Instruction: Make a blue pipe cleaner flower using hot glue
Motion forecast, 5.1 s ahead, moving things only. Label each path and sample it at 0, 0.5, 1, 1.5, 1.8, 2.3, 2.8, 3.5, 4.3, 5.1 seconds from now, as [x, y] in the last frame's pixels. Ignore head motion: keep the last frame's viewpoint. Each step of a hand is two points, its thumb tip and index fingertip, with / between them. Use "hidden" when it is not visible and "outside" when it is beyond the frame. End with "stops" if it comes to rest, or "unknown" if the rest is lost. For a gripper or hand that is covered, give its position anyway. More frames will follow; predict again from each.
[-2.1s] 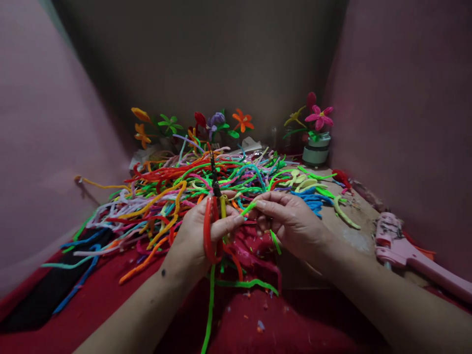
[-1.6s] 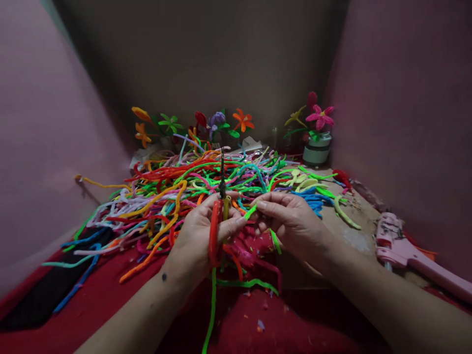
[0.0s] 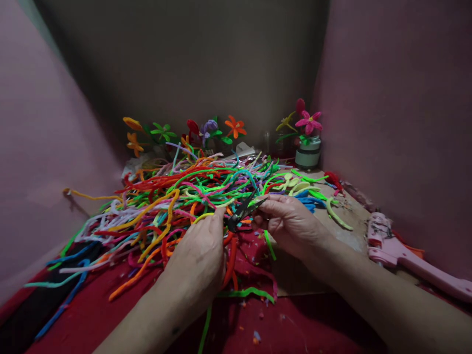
scissors with red and yellow handles: [233, 223] [233, 225] [233, 224] [226, 223] [231, 225] [233, 227] [233, 227] [233, 224] [208, 208] [212, 208]
long bright green pipe cleaner: [249, 206] [251, 206] [250, 208] [232, 222] [243, 214] [250, 212] [251, 212] [253, 207] [233, 223] [236, 225]
left hand: [216, 240]/[227, 210] [213, 240]/[228, 213] [213, 238]/[228, 210] [223, 237]/[229, 206] [220, 242]/[230, 210] [217, 243]/[233, 210] [216, 239]/[229, 214] [211, 242]/[227, 219] [237, 224]/[233, 208] [235, 225]/[237, 210]

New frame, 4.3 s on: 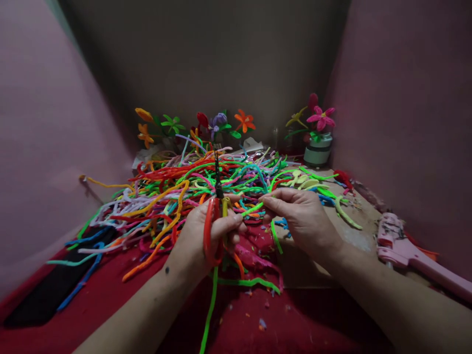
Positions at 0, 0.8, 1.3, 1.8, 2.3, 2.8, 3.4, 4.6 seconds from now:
scissors with red and yellow handles: [219, 198] [223, 198] [222, 197] [222, 197] [225, 197] [204, 193] [241, 216] [242, 215]
long bright green pipe cleaner: [243, 214] [246, 216] [261, 201] [266, 200] [262, 206] [268, 195] [271, 192] [270, 196]
left hand: [248, 215]/[243, 199] [246, 215]/[246, 202] [245, 213]/[243, 201] [245, 214]/[243, 201] [247, 216]/[248, 203] [222, 205]/[214, 180] [228, 231]/[238, 198] [219, 228]/[233, 202]
right hand: [260, 198]/[261, 205] [264, 194]/[259, 199] [270, 186]/[267, 193] [257, 201]/[258, 210] [257, 202]/[257, 216] [268, 190]/[271, 198] [275, 183]/[278, 196] [273, 188]/[275, 194]

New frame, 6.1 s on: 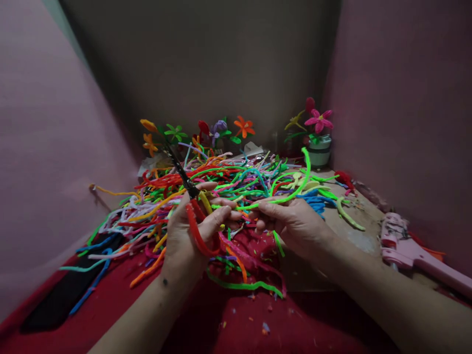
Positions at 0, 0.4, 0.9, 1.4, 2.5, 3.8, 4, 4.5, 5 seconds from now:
scissors with red and yellow handles: [194, 194] [195, 192] [193, 192] [190, 188] [229, 203] [245, 222] stops
long bright green pipe cleaner: [273, 203] [285, 196] [275, 193] [277, 190] [266, 203] [275, 188] stops
left hand: [231, 203]/[217, 183] [231, 204]/[218, 187] [228, 202]/[214, 185] [214, 192]/[218, 187] [251, 224]/[247, 207] [231, 241]/[242, 213] [227, 238]/[236, 210] [228, 236]/[237, 209] [226, 235]/[235, 206]
right hand: [260, 202]/[256, 210] [267, 195]/[256, 198] [270, 190]/[265, 194] [271, 193]/[272, 188] [255, 215]/[251, 219] [267, 195]/[269, 200] [269, 196]/[272, 199] [269, 194]/[274, 196] [269, 195]/[276, 200]

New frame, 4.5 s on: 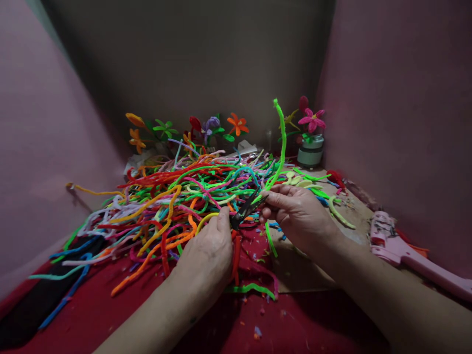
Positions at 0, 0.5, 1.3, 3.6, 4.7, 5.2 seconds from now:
scissors with red and yellow handles: [236, 221] [235, 221] [237, 223] hidden [120, 254] [120, 254]
long bright green pipe cleaner: [268, 186] [267, 188] [268, 188] [273, 179] [195, 190] [167, 256]
left hand: [219, 238]/[228, 210] [217, 237]/[227, 207] [221, 239]/[231, 213] [142, 242]/[138, 235] [145, 182]/[161, 193] [93, 226]/[95, 248]
right hand: [262, 193]/[267, 196] [261, 195]/[269, 200] [260, 197]/[266, 202] [274, 185]/[274, 179] [256, 167]/[265, 167] [235, 200]/[246, 209]

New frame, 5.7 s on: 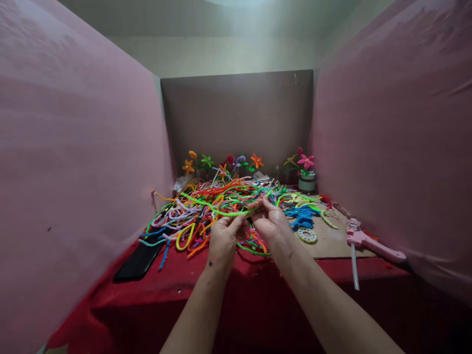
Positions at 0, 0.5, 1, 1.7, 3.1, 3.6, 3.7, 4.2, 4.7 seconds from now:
scissors with red and yellow handles: [190, 233] [190, 233] [190, 233] [190, 233] hidden hidden [183, 223] [262, 212] [257, 211]
long bright green pipe cleaner: [229, 214] [239, 220] [246, 213] [250, 195] [265, 207] [260, 218] [258, 219] [266, 203] [272, 197]
left hand: [247, 216]/[247, 219] [247, 227]/[245, 233] [251, 230]/[250, 230] [251, 193]/[247, 194] [205, 219]/[199, 223] unknown

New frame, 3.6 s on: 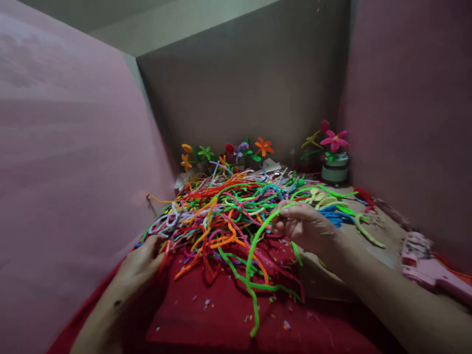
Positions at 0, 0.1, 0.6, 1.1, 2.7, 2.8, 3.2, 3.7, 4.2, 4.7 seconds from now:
scissors with red and yellow handles: hidden [156, 248] [253, 242] [247, 239] [183, 245] stops
long bright green pipe cleaner: [251, 249] [247, 254] [259, 230] [268, 220] [251, 248] [255, 250] [262, 260] [212, 227] [242, 214] [254, 212]
right hand: [281, 213]/[282, 213] [279, 214]/[281, 213] [275, 217]/[276, 216] [275, 218]/[274, 219] [275, 215]/[281, 211] [273, 214]/[278, 212] [279, 205]/[280, 208] [284, 202]/[286, 205] [291, 193]/[294, 198] [288, 195]/[290, 201]

